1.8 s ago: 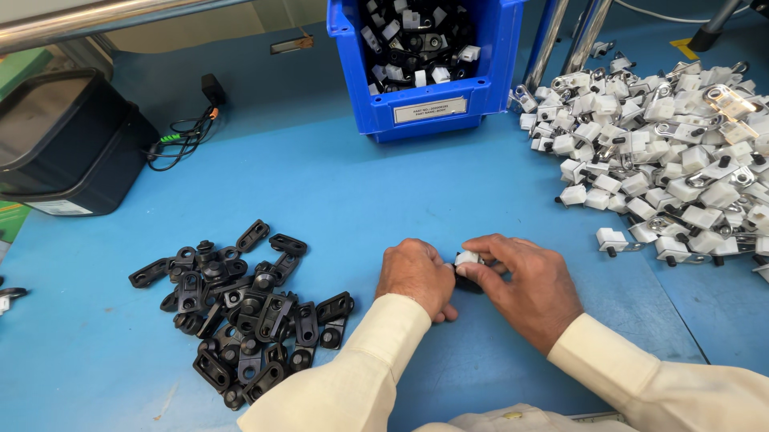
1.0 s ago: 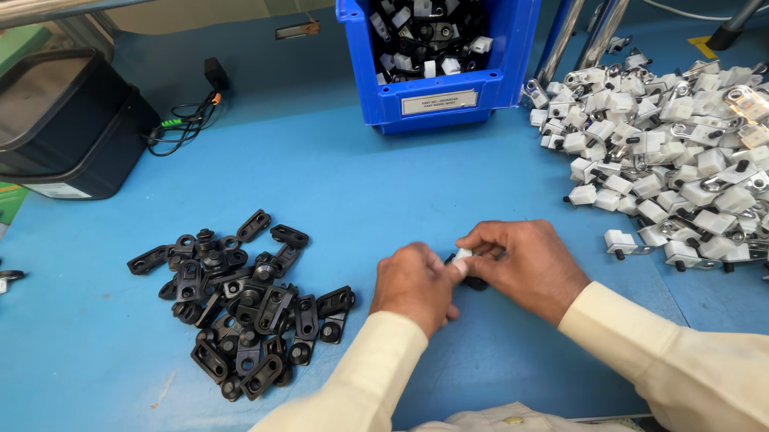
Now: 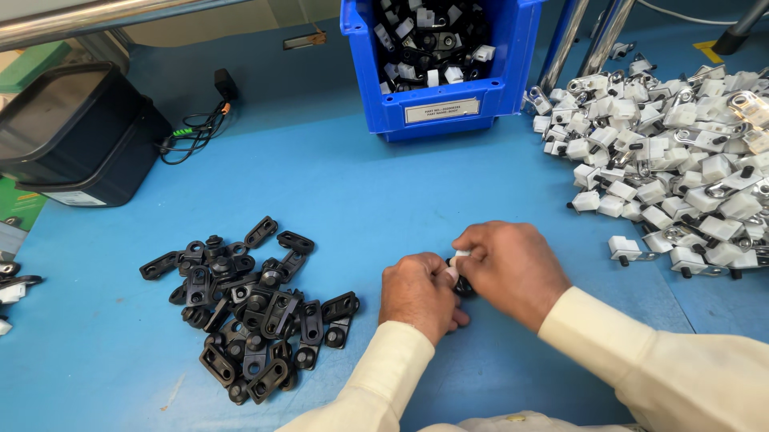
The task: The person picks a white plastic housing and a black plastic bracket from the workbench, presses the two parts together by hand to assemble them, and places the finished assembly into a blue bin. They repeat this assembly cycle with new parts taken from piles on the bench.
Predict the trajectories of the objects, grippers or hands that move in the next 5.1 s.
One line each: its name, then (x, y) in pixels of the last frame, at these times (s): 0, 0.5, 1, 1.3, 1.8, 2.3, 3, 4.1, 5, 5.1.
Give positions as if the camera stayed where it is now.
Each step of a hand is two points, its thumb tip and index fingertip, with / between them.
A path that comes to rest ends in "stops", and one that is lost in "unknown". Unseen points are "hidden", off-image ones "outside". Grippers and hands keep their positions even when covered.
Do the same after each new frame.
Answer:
white plastic housing with metal tab: (458, 259) (465, 265) (459, 267) (455, 275) (465, 271) (461, 283) (467, 275) (466, 273) (479, 275) (485, 274)
black plastic bracket: (463, 283) (465, 276) (452, 278) (451, 279) (459, 276) (458, 278) (462, 272) (461, 274) (478, 279) (484, 279)
left hand: (458, 267)/(454, 294) (475, 282)/(461, 261) (469, 286)/(454, 269) (462, 290)/(452, 263) (481, 290)/(464, 260) (472, 296)/(454, 272) (474, 290)/(462, 263) (474, 283)/(456, 263) (465, 272)/(479, 283) (472, 270)/(488, 285)
right hand: (462, 263)/(462, 247) (459, 261)/(470, 264) (456, 251)/(465, 267) (464, 260)/(476, 284) (477, 257)/(488, 284) (479, 269)/(484, 284) (482, 268)/(484, 291) (492, 268)/(478, 289) (500, 261)/(500, 286) (496, 266)/(498, 290)

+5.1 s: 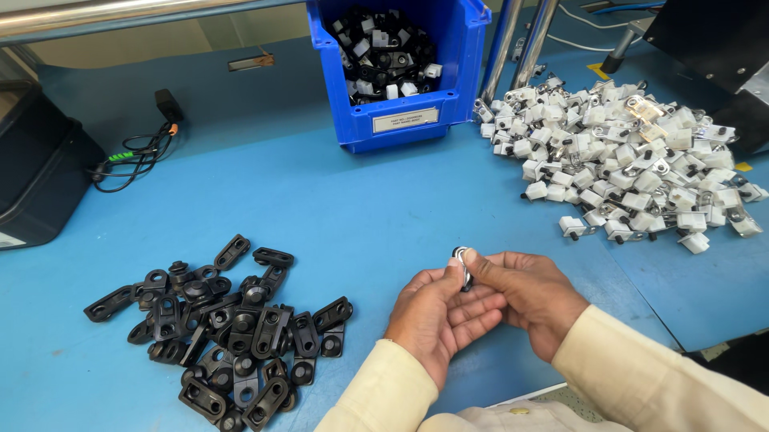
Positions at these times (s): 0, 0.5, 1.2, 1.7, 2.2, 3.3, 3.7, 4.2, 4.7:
white plastic housing with metal tab: (463, 264) (464, 261) (475, 266) (489, 284) (494, 275) (473, 263) (409, 123) hidden hidden
black plastic bracket: (463, 269) (464, 264) (469, 271) (484, 286) (495, 272) (475, 275) (421, 131) hidden hidden
white plastic housing with metal tab: (572, 226) (572, 226) (572, 226) (572, 226) (572, 226) (572, 226) (572, 226) (520, 231) (471, 236)
black plastic bracket: (333, 313) (333, 313) (333, 313) (333, 313) (333, 313) (333, 313) (333, 313) (338, 307) (395, 272)
left hand: (453, 261)/(467, 274) (460, 262)/(467, 273) (480, 271)/(479, 272) (502, 287)/(497, 292) (497, 277)/(500, 292) (483, 282)/(468, 275) (427, 296)/(421, 286) (343, 312)/(321, 289) (412, 284)/(393, 267)
right hand: (471, 255)/(474, 279) (490, 250)/(477, 270) (487, 249)/(484, 267) (487, 261)/(492, 276) (505, 280)/(486, 266) (494, 266)/(479, 261) (441, 137)/(432, 109) (522, 213)/(511, 197) (470, 235)/(464, 214)

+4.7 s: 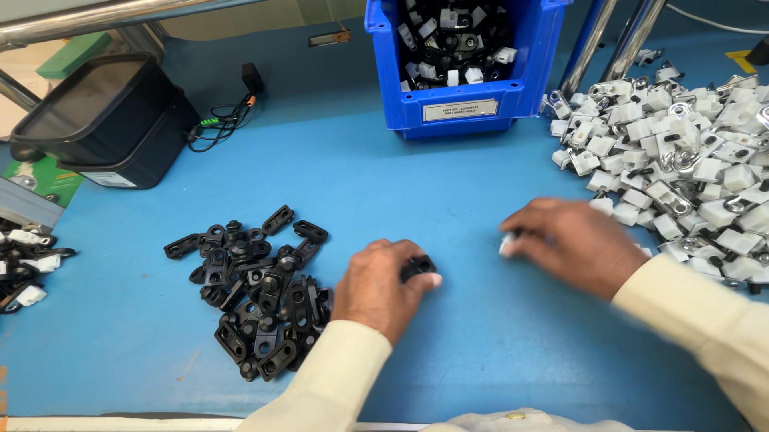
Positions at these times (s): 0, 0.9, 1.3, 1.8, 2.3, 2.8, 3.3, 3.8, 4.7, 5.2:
white plastic housing with metal tab: (509, 245) (487, 245) (482, 240) (493, 270) (489, 277) (483, 285) (477, 270) (477, 272) (474, 280) (468, 277)
black plastic bracket: (417, 268) (450, 293) (459, 299) (490, 300) (487, 296) (482, 296) (472, 281) (479, 293) (478, 297) (473, 293)
left hand: (434, 282)/(420, 261) (448, 286)/(435, 286) (449, 286)/(438, 299) (475, 287)/(460, 289) (463, 282)/(468, 292) (462, 274)/(459, 288) (501, 290)/(473, 310) (465, 277)/(471, 291) (477, 298)/(474, 309) (483, 296)/(473, 305)
right hand: (510, 243)/(510, 219) (483, 253)/(481, 230) (477, 245)/(480, 226) (490, 280)/(491, 254) (488, 289)/(490, 262) (484, 294)/(471, 270) (488, 271)/(474, 257) (481, 275)/(475, 259) (469, 269)/(470, 270) (462, 274)/(470, 272)

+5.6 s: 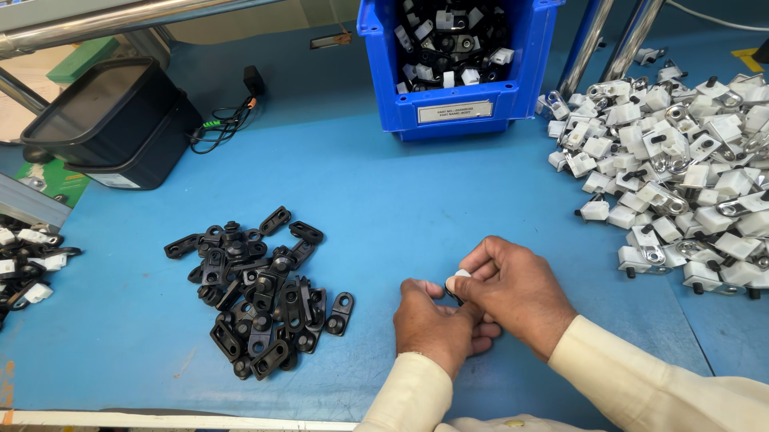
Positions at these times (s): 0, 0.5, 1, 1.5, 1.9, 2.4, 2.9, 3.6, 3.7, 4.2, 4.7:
white plastic housing with metal tab: (459, 281) (469, 266) (460, 273) (463, 268) (451, 266) (479, 291) (477, 264) (479, 259) (479, 262) (477, 265) (482, 272)
black plastic bracket: (458, 295) (465, 273) (453, 276) (456, 271) (445, 271) (466, 290) (477, 268) (477, 262) (474, 264) (473, 267) (472, 274)
left hand: (480, 296)/(450, 290) (477, 286)/(464, 252) (469, 290)/(459, 260) (472, 283)/(457, 252) (461, 273)/(447, 255) (481, 286)/(459, 283) (463, 253)/(474, 269) (475, 262)/(474, 273) (479, 267)/(476, 272) (476, 270)/(471, 275) (482, 274)/(476, 282)
right hand: (451, 281)/(467, 279) (487, 255)/(489, 281) (488, 280)/(480, 273) (480, 272)/(476, 289) (478, 269)/(468, 288) (480, 275)/(485, 283) (490, 253)/(486, 275) (494, 248)/(488, 273) stops

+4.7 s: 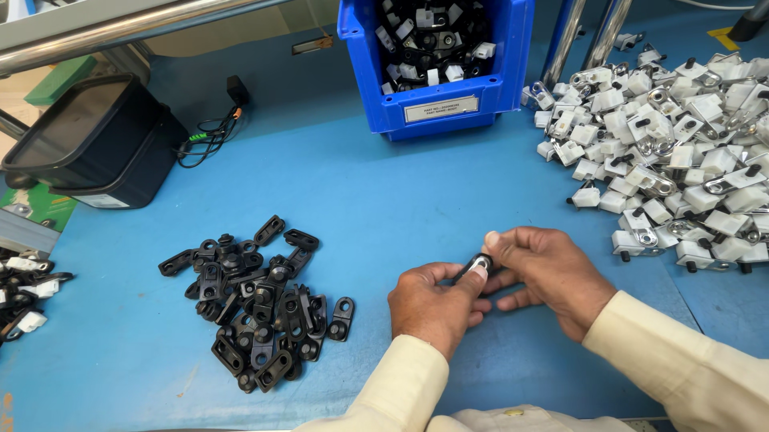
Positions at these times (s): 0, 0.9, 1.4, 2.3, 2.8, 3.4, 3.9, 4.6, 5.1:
white plastic housing with metal tab: (479, 266) (489, 279) (477, 277) (444, 158) hidden hidden hidden hidden hidden
black plastic bracket: (470, 269) (474, 278) (477, 283) (456, 164) hidden hidden hidden hidden hidden
white plastic housing with metal tab: (585, 197) (585, 197) (585, 197) (585, 197) (585, 197) (524, 230) (527, 235) (514, 253) (484, 272)
black plastic bracket: (340, 319) (340, 319) (340, 319) (340, 319) (341, 315) (343, 310) (373, 268) (449, 296) (486, 300)
left hand: (480, 269)/(475, 277) (484, 273)/(480, 284) (481, 296)/(471, 273) (452, 306)/(434, 281) (353, 301)/(342, 273) (351, 331)/(338, 292) (375, 278)/(369, 265) (438, 298)/(419, 277) (466, 285)/(456, 289)
right hand: (492, 241)/(486, 265) (499, 282)/(485, 263) (496, 277)/(487, 262) (473, 158)/(466, 133) (547, 232)/(542, 215) (515, 239)/(513, 215) (525, 244)/(532, 220) (509, 263)/(518, 240) (483, 280)/(484, 260)

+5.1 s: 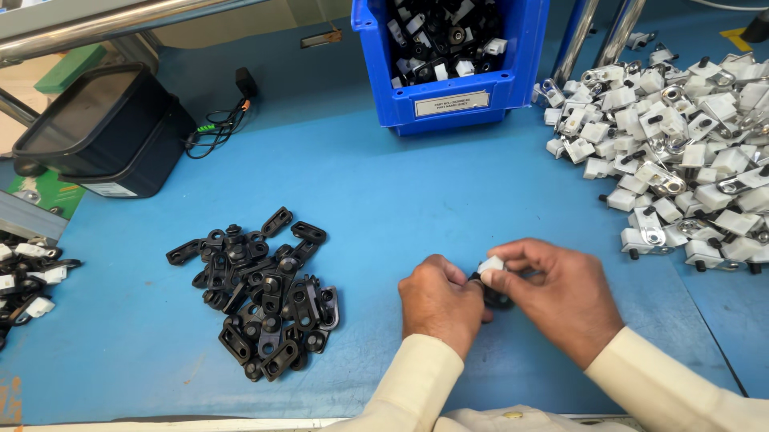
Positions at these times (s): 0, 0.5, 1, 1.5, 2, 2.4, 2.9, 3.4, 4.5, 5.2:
white plastic housing with metal tab: (491, 266) (490, 277) (486, 284) (481, 282) (482, 270) (481, 269) (482, 270) (482, 278) (474, 280) (469, 279)
black plastic bracket: (493, 295) (489, 299) (477, 294) (474, 286) (472, 278) (482, 292) (483, 292) (483, 295) (471, 286) (464, 284)
left hand: (473, 280)/(462, 284) (468, 290)/(465, 300) (464, 279)/(470, 292) (467, 271)/(461, 283) (502, 290)/(471, 307) (469, 279)/(474, 297) (480, 285)/(471, 298) (485, 291)/(480, 277) (480, 299)/(471, 268) (474, 295)/(462, 264)
right hand: (490, 275)/(491, 256) (487, 291)/(490, 262) (490, 298)/(488, 276) (481, 294)/(476, 270) (487, 273)/(479, 258) (477, 274)/(476, 261) (479, 270)/(480, 266) (476, 270)/(486, 277) (484, 271)/(492, 292) (481, 273)/(485, 294)

